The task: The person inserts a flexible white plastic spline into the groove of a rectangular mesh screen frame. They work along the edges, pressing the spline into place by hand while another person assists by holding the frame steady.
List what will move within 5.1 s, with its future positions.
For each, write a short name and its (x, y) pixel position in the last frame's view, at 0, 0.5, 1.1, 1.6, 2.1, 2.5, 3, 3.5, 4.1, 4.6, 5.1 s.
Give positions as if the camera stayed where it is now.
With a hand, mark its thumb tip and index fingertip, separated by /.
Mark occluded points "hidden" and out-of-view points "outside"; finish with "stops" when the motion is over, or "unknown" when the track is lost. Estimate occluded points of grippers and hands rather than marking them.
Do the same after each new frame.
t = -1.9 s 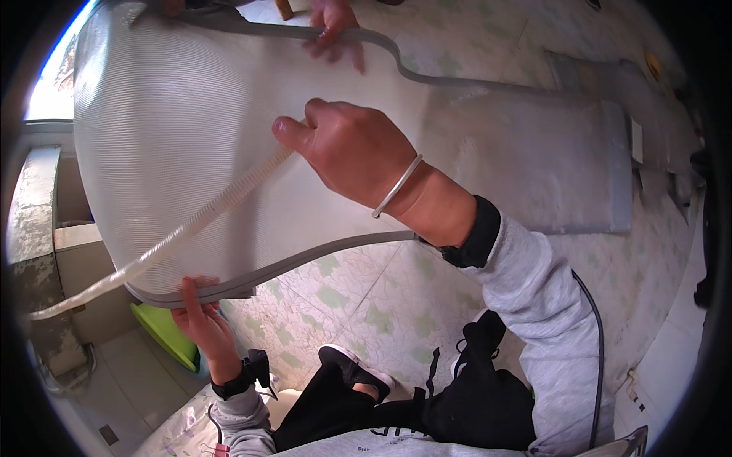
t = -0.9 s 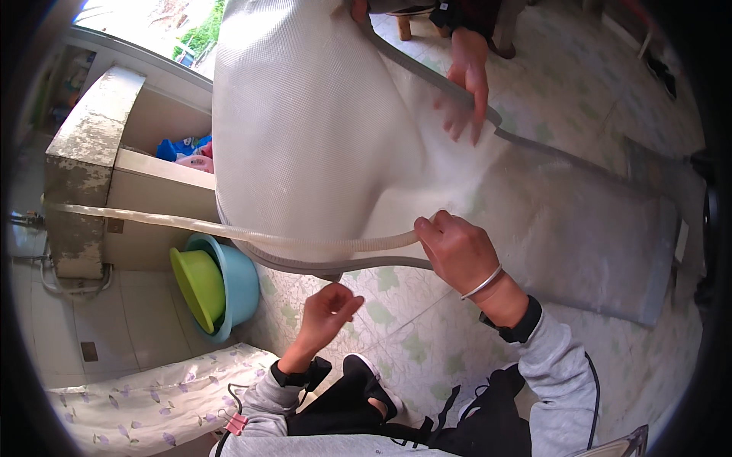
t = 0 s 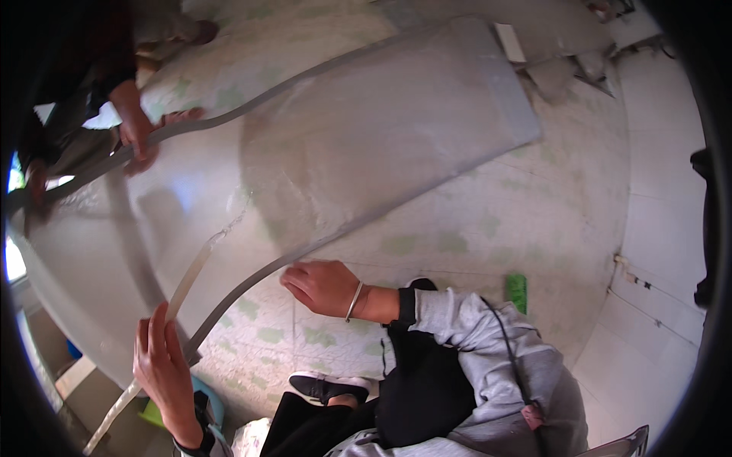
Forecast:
white corrugated hose: (160, 331) (142, 383) (131, 407) (137, 416) (144, 413) (146, 405) (139, 425) (140, 426) (133, 411) (133, 415) (158, 416)
left hand: (167, 325)/(164, 308) (188, 319)/(177, 304) (182, 315)/(172, 303) (184, 332)/(173, 319) (183, 343)/(179, 325) (171, 332)/(163, 317) (143, 335)/(131, 320) (179, 338)/(168, 320) (169, 350)/(163, 328) (184, 359)/(181, 340) (197, 354)/(185, 345)
right hand: (289, 287)/(287, 280) (331, 311)/(333, 311) (329, 301)/(331, 300) (330, 306)/(332, 303) (327, 313)/(330, 311) (327, 313)/(331, 309) (327, 309)/(331, 307) (302, 311)/(305, 313) (290, 334)/(292, 333) (301, 329)/(303, 327) (210, 323)/(200, 332)

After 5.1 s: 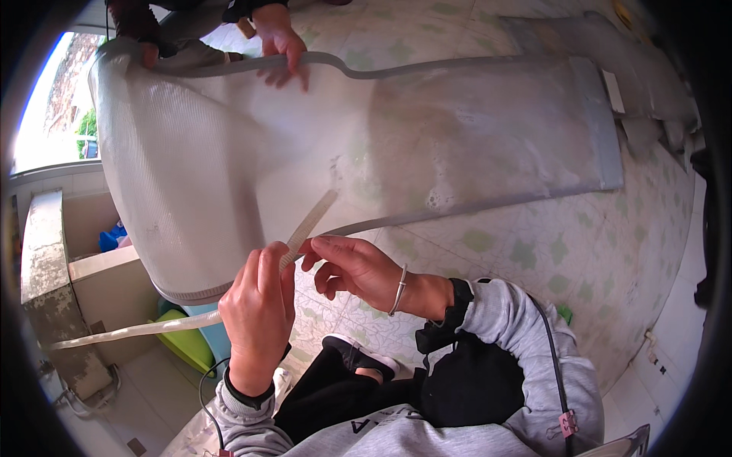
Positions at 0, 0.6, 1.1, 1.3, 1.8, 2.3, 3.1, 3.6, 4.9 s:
white corrugated hose: (206, 320) (242, 305) (252, 295) (262, 289) (259, 313) (266, 296) (228, 211) (241, 197) (187, 275)
long gray-edged mesh screen: (315, 154) (315, 154) (334, 152) (340, 146) (326, 134) (322, 136) (311, 128) (308, 154) (285, 160)
left hand: (288, 266)/(283, 251) (349, 331)/(348, 320) (336, 259)/(350, 244) (340, 240)/(353, 224) (265, 210)/(272, 198) (253, 213)/(263, 199) (267, 227)/(271, 214) (254, 251)/(261, 238) (295, 254)/(299, 248)
right hand: (321, 238)/(296, 248) (330, 236)/(319, 260) (324, 223)/(307, 255) (327, 220)/(308, 249) (326, 229)/(308, 264) (355, 242)/(338, 266) (324, 118)/(295, 160) (342, 115)/(309, 148) (214, 149)/(208, 193)

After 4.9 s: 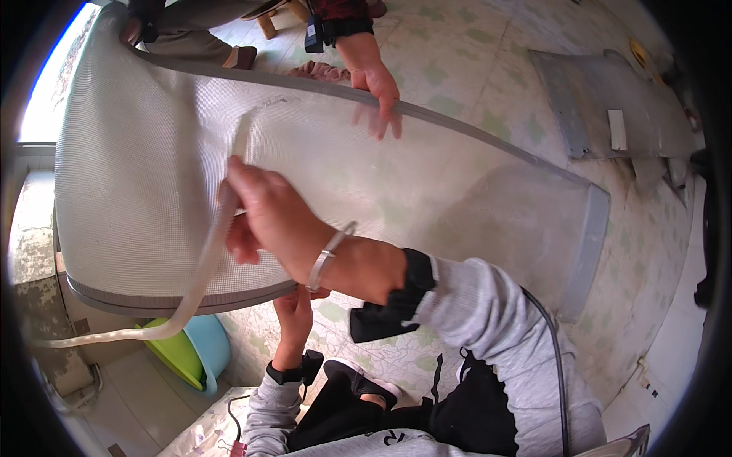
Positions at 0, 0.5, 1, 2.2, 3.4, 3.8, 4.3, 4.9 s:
white corrugated hose: (194, 295) (227, 300) (248, 369) (217, 374) (226, 308) (202, 325) (201, 316) (198, 397)
long gray-edged mesh screen: (297, 177) (305, 177) (317, 165) (288, 166) (297, 162) (295, 163) (287, 172) (281, 167)
left hand: (304, 277)/(308, 271) (294, 264)/(293, 251) (288, 248)/(295, 240) (292, 286)/(302, 262) (302, 258)/(303, 243) (311, 260)/(310, 250) (316, 263)/(322, 261) (301, 281)/(307, 273)
right hand: (238, 157)/(225, 205) (320, 208)/(304, 239) (331, 288)/(318, 318) (288, 265)/(285, 307) (335, 218)/(318, 244) (280, 185)/(269, 227) (292, 154)/(274, 185) (251, 289)/(252, 328)

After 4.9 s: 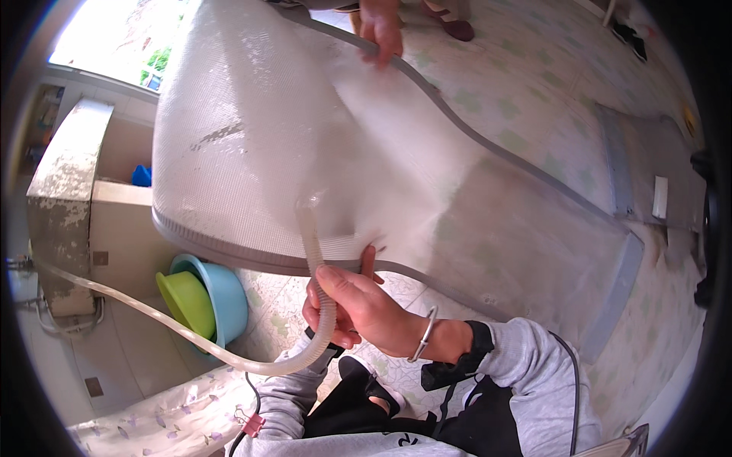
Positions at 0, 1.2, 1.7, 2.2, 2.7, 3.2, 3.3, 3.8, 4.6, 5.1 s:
white corrugated hose: (234, 360) (297, 339) (305, 328) (304, 317) (301, 318) (306, 307) (284, 312) (217, 291) (212, 293) (231, 295)
long gray-edged mesh screen: (360, 160) (392, 166) (410, 154) (402, 141) (397, 139) stops
left hand: (353, 273)/(358, 266) (348, 223)/(355, 211) (314, 181)/(323, 164) (307, 161)/(314, 147) (330, 182)/(328, 168) (359, 253)/(328, 218) (364, 255)/(327, 217) (386, 290)/(385, 266) (408, 290)/(406, 273) (408, 287)/(407, 269)
right hand: (325, 265)/(312, 304) (417, 299)/(398, 321) (416, 274)/(394, 298) (411, 273)/(392, 297) (409, 278)/(390, 298) (415, 272)/(391, 289) (413, 273)/(389, 289) (424, 261)/(402, 276) (428, 263)/(407, 278) (428, 264)/(411, 284)

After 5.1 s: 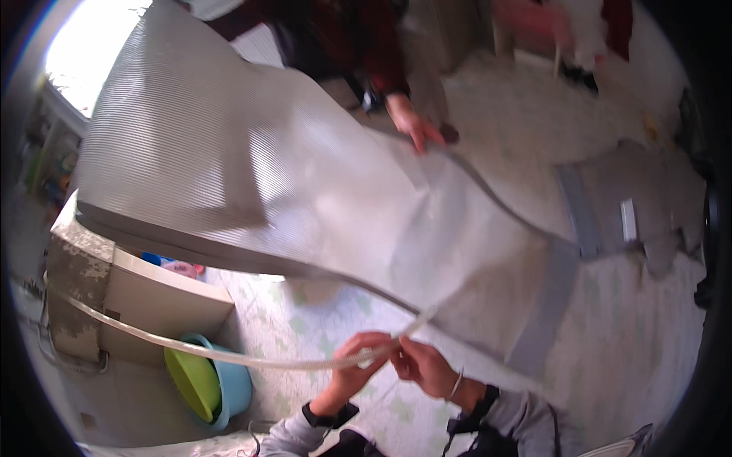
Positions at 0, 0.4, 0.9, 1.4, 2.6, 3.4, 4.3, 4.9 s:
white corrugated hose: (246, 360) (273, 374) (280, 342) (295, 351) (320, 274) (286, 247) (277, 244) (256, 333)
left hand: (390, 354)/(387, 340) (364, 339)/(359, 324) (374, 328)/(372, 314) (375, 325)/(372, 312) (369, 233)/(358, 216) (356, 202)/(347, 190) (356, 201)/(347, 191) (342, 298)/(335, 285)
right hand: (405, 335)/(393, 352) (405, 347)/(392, 366) (411, 361)/(403, 374) (412, 362)/(406, 375) (415, 361)/(411, 373) stops

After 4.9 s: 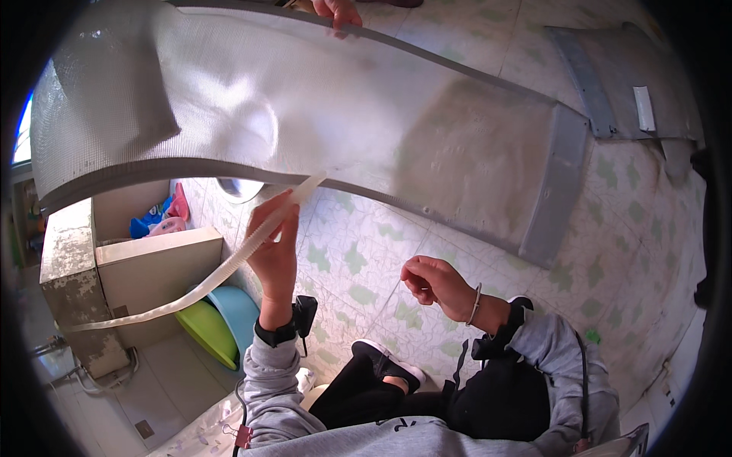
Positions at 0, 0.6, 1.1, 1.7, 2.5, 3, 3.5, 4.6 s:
white corrugated hose: (212, 282) (240, 271) (237, 264) (232, 268) (241, 252) (235, 248) (240, 227) (250, 209)
left hand: (296, 210)/(284, 196) (332, 224)/(325, 208) (337, 229)/(332, 212) (330, 224)/(324, 207) (330, 207)/(320, 187) (302, 189)/(288, 173) (310, 175)/(298, 154) (297, 187)/(287, 163)

